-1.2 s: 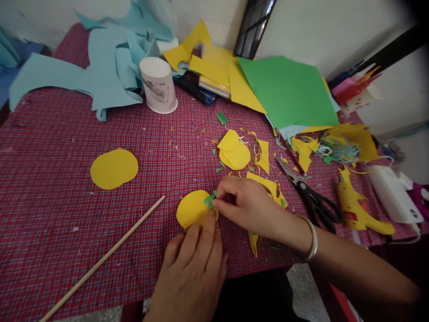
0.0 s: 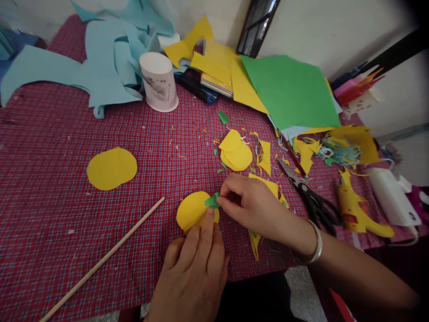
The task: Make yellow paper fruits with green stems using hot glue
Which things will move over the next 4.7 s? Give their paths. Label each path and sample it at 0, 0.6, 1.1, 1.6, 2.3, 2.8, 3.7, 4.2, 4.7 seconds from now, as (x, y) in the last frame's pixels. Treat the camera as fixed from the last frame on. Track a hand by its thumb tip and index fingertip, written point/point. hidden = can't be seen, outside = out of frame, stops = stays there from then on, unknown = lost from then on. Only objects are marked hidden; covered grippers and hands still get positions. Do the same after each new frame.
green paper leaf: (215, 202) (218, 203) (216, 201) (216, 202) (216, 203) (214, 205) (215, 211) (232, 200) (217, 202)
left hand: (223, 251)/(221, 228) (223, 252)/(221, 228) (221, 253)/(221, 229) (223, 257)/(222, 231) (222, 254)/(221, 231) (221, 253)/(221, 231) (221, 253)/(221, 232) (221, 254)/(220, 230) (230, 244)/(221, 221)
right hand: (220, 198)/(226, 203) (224, 191)/(224, 196) (225, 213)/(218, 216) (222, 215)/(212, 214) (232, 197)/(228, 199) (220, 203)/(224, 201) (219, 214)/(224, 212) (237, 196)/(236, 200) (221, 200)/(222, 205)

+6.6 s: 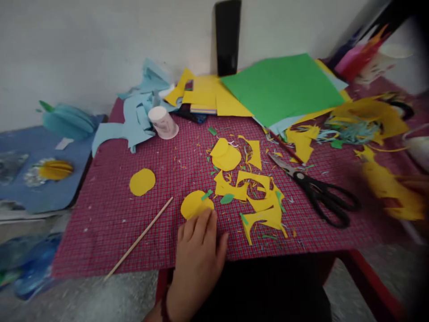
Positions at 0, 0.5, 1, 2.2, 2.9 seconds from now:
yellow hot glue gun: hidden (268, 199) (241, 198) (242, 198) (238, 196)

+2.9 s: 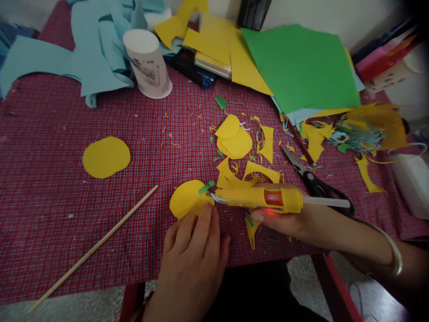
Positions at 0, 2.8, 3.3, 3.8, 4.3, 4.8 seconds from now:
yellow hot glue gun: (264, 199) (266, 197) (262, 225) (385, 213) (384, 206) (379, 206)
right hand: (248, 213)/(238, 210) (248, 213)/(238, 208) (255, 230)/(260, 226) (380, 219)/(375, 208) (386, 211)/(376, 191) (232, 196)/(229, 191)

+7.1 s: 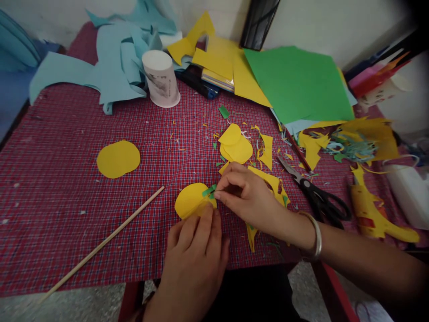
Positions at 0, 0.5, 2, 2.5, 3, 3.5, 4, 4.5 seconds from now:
left hand: (221, 235)/(218, 213) (222, 231)/(216, 209) (222, 225)/(214, 200) (223, 225)/(213, 201) (223, 225)/(215, 201) (222, 225)/(215, 201) stops
right hand: (216, 192)/(220, 197) (216, 190)/(220, 199) (221, 184)/(223, 192) (222, 188)/(225, 194) (215, 181)/(222, 186) (215, 182)/(217, 188) (213, 181)/(214, 186) (213, 190)/(211, 179)

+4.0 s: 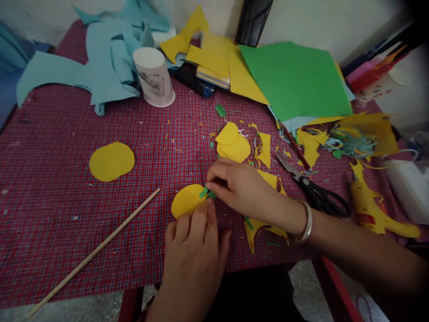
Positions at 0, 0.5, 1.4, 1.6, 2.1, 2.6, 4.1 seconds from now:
yellow paper fruit with green stem: (190, 203) (190, 203) (190, 203) (190, 204) (189, 201) (276, 304) outside
green paper leaf: (211, 194) (213, 188) (219, 197) (215, 194) (214, 194) outside hidden
left hand: (221, 226)/(212, 202) (220, 227)/(212, 205) (187, 226)/(182, 210) (188, 207)/(178, 196) (195, 208)/(186, 199) outside unknown
right hand: (210, 182)/(212, 186) (210, 191)/(208, 179) (255, 186)/(246, 188) (262, 210)/(252, 217) (261, 247)/(256, 256) unknown

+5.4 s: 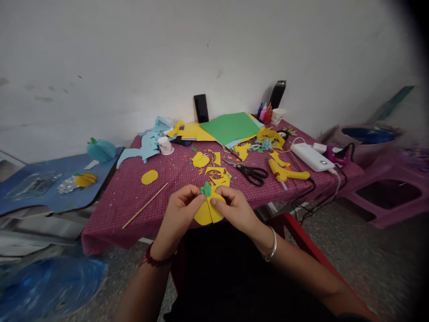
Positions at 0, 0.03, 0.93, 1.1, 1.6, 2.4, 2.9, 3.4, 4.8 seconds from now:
yellow paper fruit with green stem: (209, 208) (209, 209) (215, 212) (216, 213) (208, 201) (196, 164) (191, 173) (205, 167) (197, 193)
green paper leaf: (208, 189) (208, 189) (214, 188) (214, 189) (209, 184) (196, 154) (186, 166) (199, 157) (195, 182)
yellow paper oval: (149, 177) (149, 177) (149, 177) (149, 177) (149, 177) (152, 175) (151, 174) (159, 174) (189, 214)
left hand: (205, 196)/(202, 200) (205, 196)/(202, 200) (211, 198)/(208, 204) (212, 198)/(209, 203) (194, 183)/(198, 189) (151, 180)/(155, 177) (150, 177)/(153, 179) (159, 167)/(160, 169) (192, 203)/(192, 205)
right hand: (210, 201)/(217, 206) (210, 201)/(217, 206) (212, 195)/(219, 197) (212, 194)/(219, 196) (210, 193)/(216, 197) (194, 159)/(197, 161) (190, 165)/(192, 164) (199, 160)/(197, 167) (204, 189)/(201, 180)

